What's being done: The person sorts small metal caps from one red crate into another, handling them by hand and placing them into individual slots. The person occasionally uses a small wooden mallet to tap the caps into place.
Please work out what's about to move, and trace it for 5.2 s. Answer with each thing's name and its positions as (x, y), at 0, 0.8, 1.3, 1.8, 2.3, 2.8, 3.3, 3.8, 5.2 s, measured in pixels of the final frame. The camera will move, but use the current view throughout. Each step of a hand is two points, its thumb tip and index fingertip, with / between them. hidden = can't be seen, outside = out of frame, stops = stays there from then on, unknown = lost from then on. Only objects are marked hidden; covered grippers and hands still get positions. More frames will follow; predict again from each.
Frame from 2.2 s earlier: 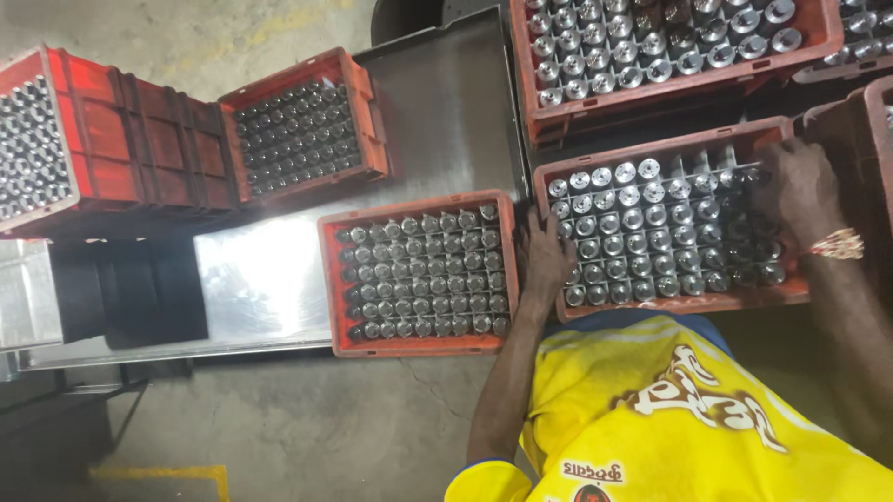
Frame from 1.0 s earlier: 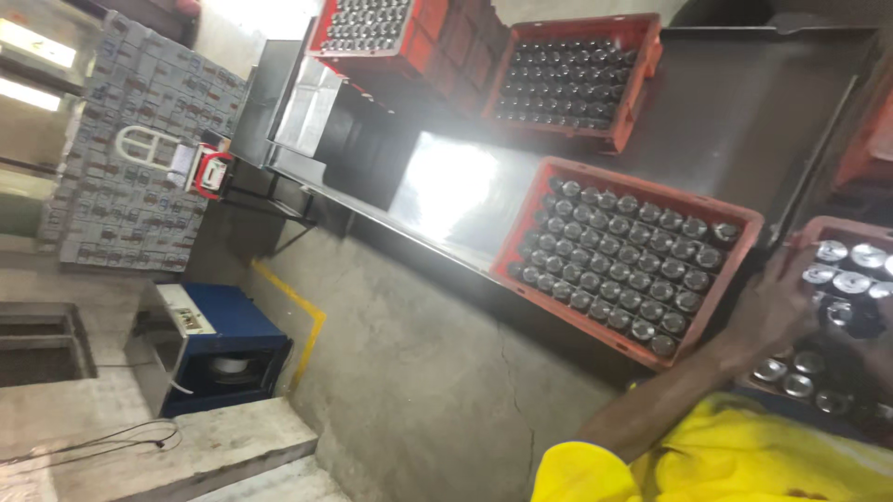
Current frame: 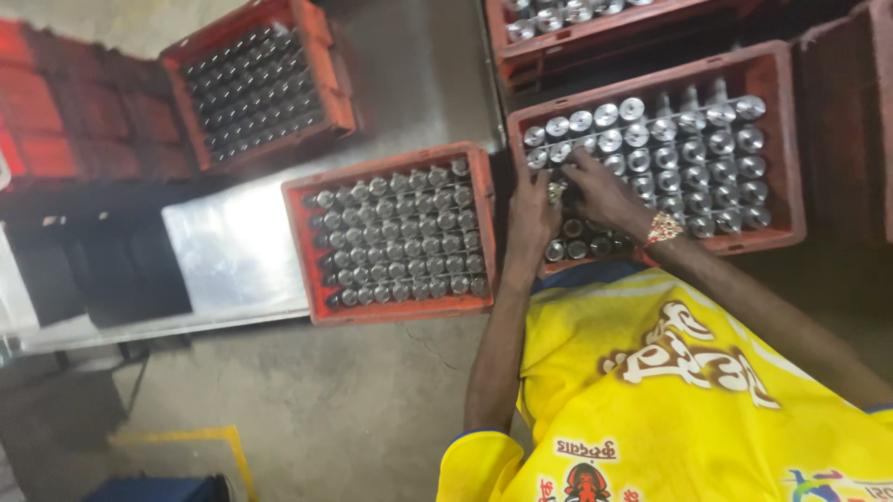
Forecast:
shiny metal cylinder: (554, 191) hidden hidden hidden (531, 188) stops
shiny metal cylinder: hidden (584, 172) (547, 175) (581, 177) hidden hidden hidden (578, 175) (578, 175)
shiny metal cylinder: hidden (611, 167) (651, 161) (608, 174) hidden hidden hidden (604, 171) (604, 171)
shiny metal cylinder: (666, 156) hidden hidden hidden (651, 163) (715, 157) (672, 161) hidden hidden
shiny metal cylinder: hidden hidden hidden hidden hidden hidden hidden (668, 144) (673, 162)
left hand: (556, 192)/(551, 167) (575, 184)/(588, 160) (548, 172)/(549, 152) (587, 185)/(586, 169) (613, 177)/(635, 149) (635, 163)/(616, 140) (659, 168)/(656, 145) (673, 155)/(688, 140) (694, 169)/(689, 144)
right hand: (565, 198)/(562, 173) (602, 183)/(628, 152) (687, 151)/(673, 132) (603, 192)/(613, 170) (652, 176)/(673, 151) (755, 135)/(735, 124) (669, 169)/(681, 145) (692, 167)/(722, 142) (716, 170)/(751, 130)

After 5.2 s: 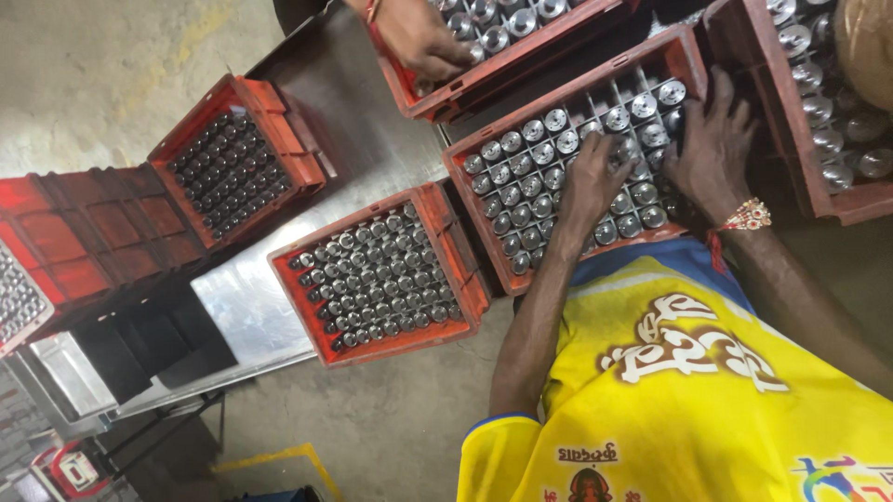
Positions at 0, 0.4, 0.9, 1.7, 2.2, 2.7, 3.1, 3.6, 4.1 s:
shiny metal cylinder: (675, 123) (676, 121) (697, 143) (682, 121) stops
left hand: (635, 162)/(625, 137) (579, 183)/(570, 168) (515, 221)/(478, 202) (520, 234)/(490, 215) (492, 254)/(473, 235) (485, 241)/(468, 221) (497, 248)/(483, 225) (527, 231)/(520, 215) (537, 213)/(539, 200)
right hand: (668, 149)/(692, 103) (678, 144)/(693, 99) (680, 147)/(691, 133) (596, 169)/(603, 159) (517, 238)/(517, 209) (519, 222)/(534, 195) (522, 245)/(520, 212) (549, 196)/(551, 190) (554, 217)/(564, 189)

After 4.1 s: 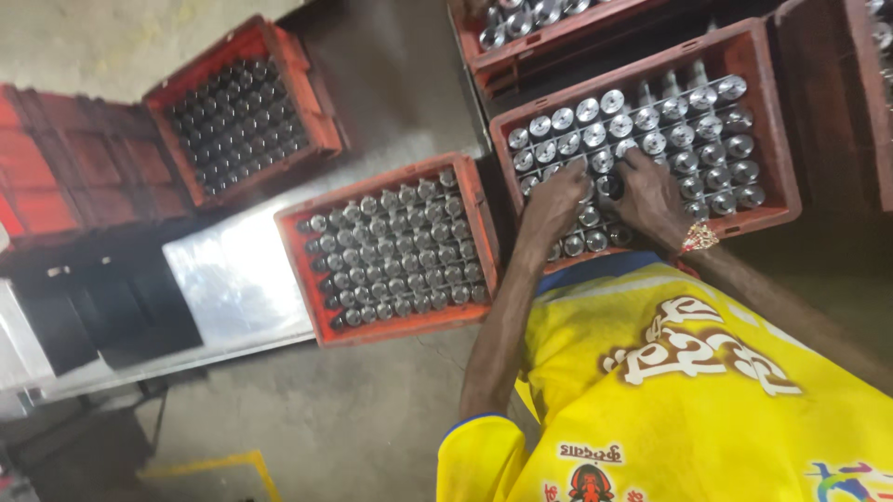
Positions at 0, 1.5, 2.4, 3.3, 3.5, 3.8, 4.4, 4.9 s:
shiny metal cylinder: hidden (644, 173) (607, 196) (660, 180) hidden hidden hidden hidden
shiny metal cylinder: hidden (661, 168) (691, 166) (685, 164) (697, 153) hidden hidden hidden
left hand: (583, 194)/(587, 180) (626, 189)/(631, 162) (590, 149)/(613, 162) (668, 181)/(661, 165) (681, 182)/(688, 134) (669, 169)/(658, 160) (675, 177)/(693, 152) (675, 189)/(685, 153)
right hand: (601, 200)/(615, 172) (667, 185)/(679, 149) (673, 166)/(685, 146) (690, 170)/(698, 145) (713, 156)/(724, 135) (705, 163)/(725, 136) (727, 176)/(747, 142) (728, 193)/(743, 162)

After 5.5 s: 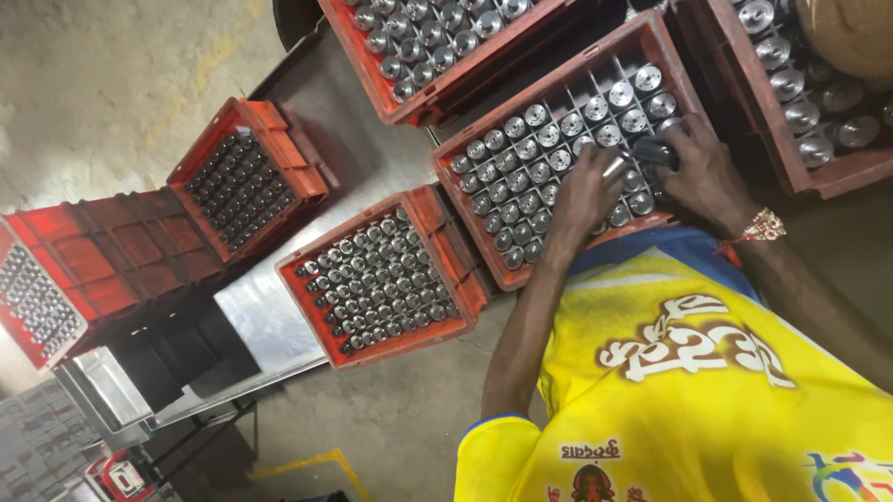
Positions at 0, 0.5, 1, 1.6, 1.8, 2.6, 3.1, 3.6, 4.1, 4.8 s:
shiny metal cylinder: hidden hidden hidden hidden hidden hidden hidden (488, 248) (470, 267) (483, 251)
left hand: (626, 179)/(613, 150) (621, 159)/(618, 145) (664, 145)/(672, 104) (609, 113)/(614, 124) (666, 139)/(672, 108) (492, 241)/(484, 230) (491, 261)/(476, 243) (498, 261)/(478, 242) (468, 286)/(452, 272) (488, 256)/(478, 243)
right hand: (653, 169)/(658, 142) (757, 141)/(762, 130) (823, 99)/(836, 83) (824, 90)/(833, 73) (828, 87)/(836, 71) (523, 214)/(521, 206) (531, 247)/(510, 227) (520, 249)/(511, 239) (531, 248)/(513, 223) (519, 257)/(508, 235)

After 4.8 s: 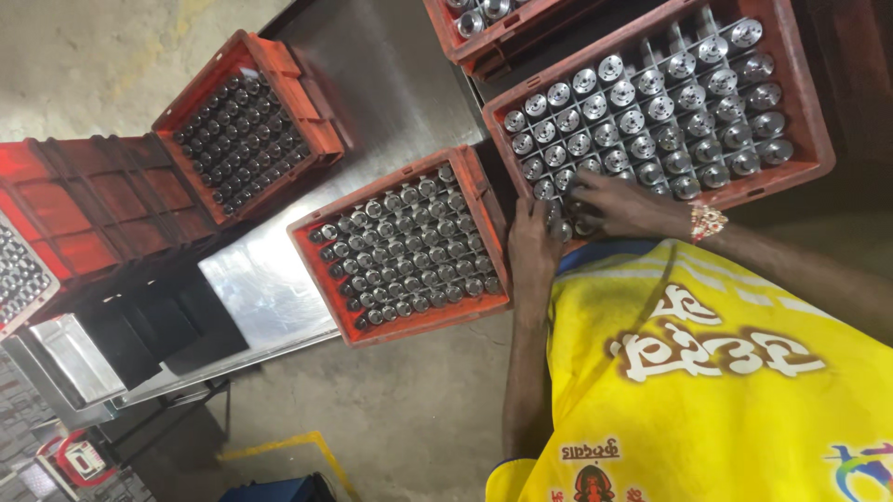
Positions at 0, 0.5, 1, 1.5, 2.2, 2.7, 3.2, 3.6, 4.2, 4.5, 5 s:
shiny metal cylinder: hidden (599, 188) (572, 215) (591, 202) hidden hidden hidden hidden hidden hidden hidden
shiny metal cylinder: hidden (626, 182) (678, 180) (626, 180) hidden hidden hidden hidden hidden hidden hidden
shiny metal cylinder: hidden hidden hidden hidden hidden hidden hidden (696, 142) (674, 152) (685, 164) (692, 162)
shiny metal cylinder: hidden hidden hidden hidden hidden hidden hidden (736, 136) (771, 153) (749, 178) (737, 149)
left hand: (559, 221)/(551, 207) (590, 205)/(602, 179) (581, 229)/(564, 200) (597, 213)/(589, 187) (640, 180)/(650, 164) (603, 169)/(613, 180) (650, 180)/(647, 167) (695, 158)/(709, 141) (669, 155)/(668, 133) (702, 170)/(689, 144) (705, 172)/(702, 144)
right hand: (587, 225)/(575, 201) (633, 200)/(636, 172) (686, 176)/(677, 149) (624, 197)/(613, 166) (673, 179)/(686, 154) (706, 160)/(703, 141) (699, 161)/(707, 140) (736, 149)/(751, 113) (773, 159)/(784, 140) (765, 133)/(726, 144) (726, 160)/(731, 138)

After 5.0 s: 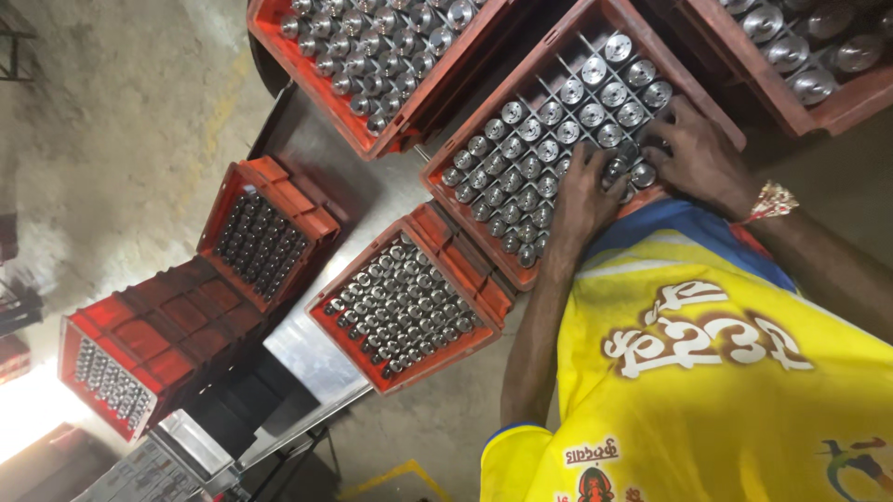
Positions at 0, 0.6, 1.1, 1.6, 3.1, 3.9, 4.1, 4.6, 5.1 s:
shiny metal cylinder: hidden hidden hidden hidden hidden hidden (522, 245) (453, 306) (494, 271)
left hand: (628, 175)/(616, 151) (627, 153)/(594, 150) (647, 158)/(610, 133) (693, 130)/(688, 99) (538, 229)/(530, 224) (526, 255)/(524, 257) (526, 251)/(524, 244) (454, 310)/(449, 284) (515, 266)/(506, 267)
right hand: (646, 157)/(644, 136) (749, 80)/(751, 63) (754, 79)/(756, 61) (755, 71)/(755, 54) (559, 195)/(557, 186) (548, 258)/(544, 246) (551, 254)/(547, 245) (561, 230)/(543, 220) (553, 264)/(548, 227)

